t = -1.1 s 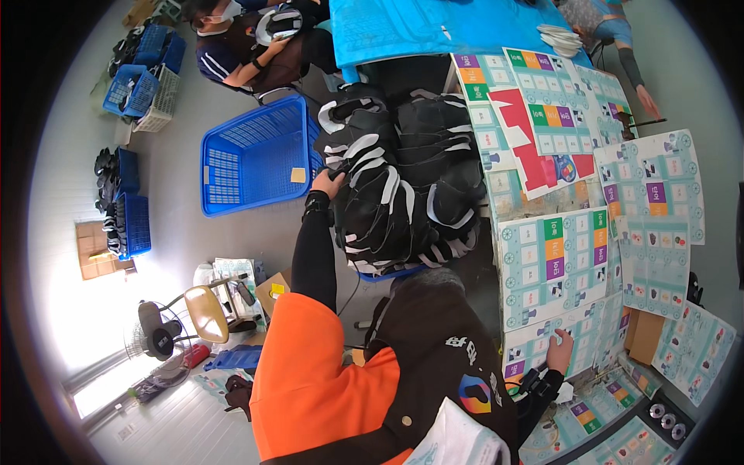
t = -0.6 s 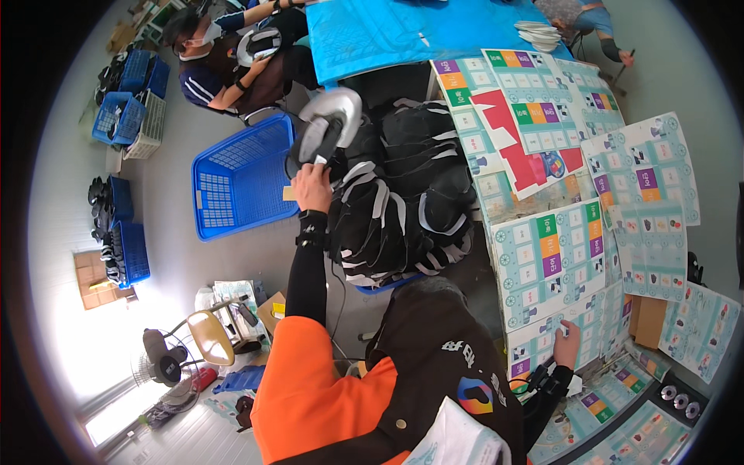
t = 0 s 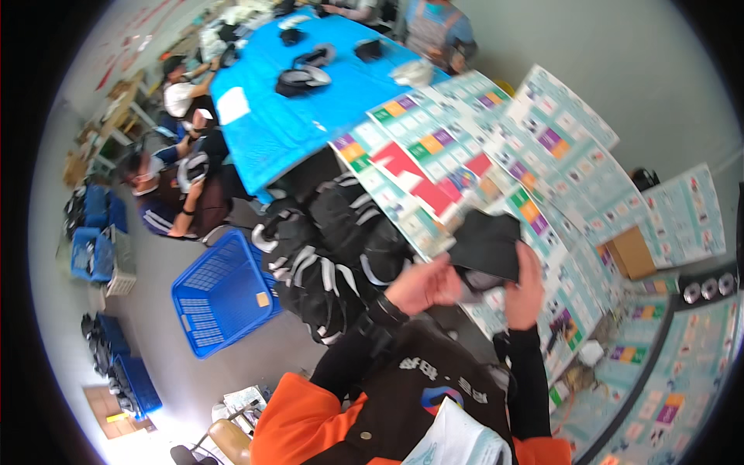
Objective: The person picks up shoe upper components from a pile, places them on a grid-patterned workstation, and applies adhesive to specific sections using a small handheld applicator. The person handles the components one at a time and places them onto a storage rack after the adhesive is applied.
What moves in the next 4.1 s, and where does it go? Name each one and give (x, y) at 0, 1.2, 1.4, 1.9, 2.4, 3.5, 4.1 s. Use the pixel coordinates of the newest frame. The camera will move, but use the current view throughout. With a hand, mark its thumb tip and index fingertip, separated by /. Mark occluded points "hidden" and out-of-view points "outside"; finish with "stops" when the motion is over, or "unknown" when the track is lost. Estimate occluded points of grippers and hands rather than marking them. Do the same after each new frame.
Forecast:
black shoe upper with gray trim: (485, 250) (531, 319) (536, 307) (540, 286) (548, 292) stops
handheld adhesive spray gun: (560, 329) (560, 329) (560, 329) (562, 325) (558, 325) (548, 315) (544, 317)
left hand: (443, 260)/(454, 271) (526, 287)/(526, 287) (524, 291)/(523, 263) (536, 275)/(539, 265) (543, 283)/(546, 280) (552, 295)/(551, 287) (550, 294)/(550, 284)
right hand: (515, 280)/(518, 246) (542, 312)/(555, 290) (562, 295)/(566, 284) (540, 328)/(557, 321) (547, 336)/(548, 328) (540, 322)/(538, 319) (536, 326)/(534, 320)

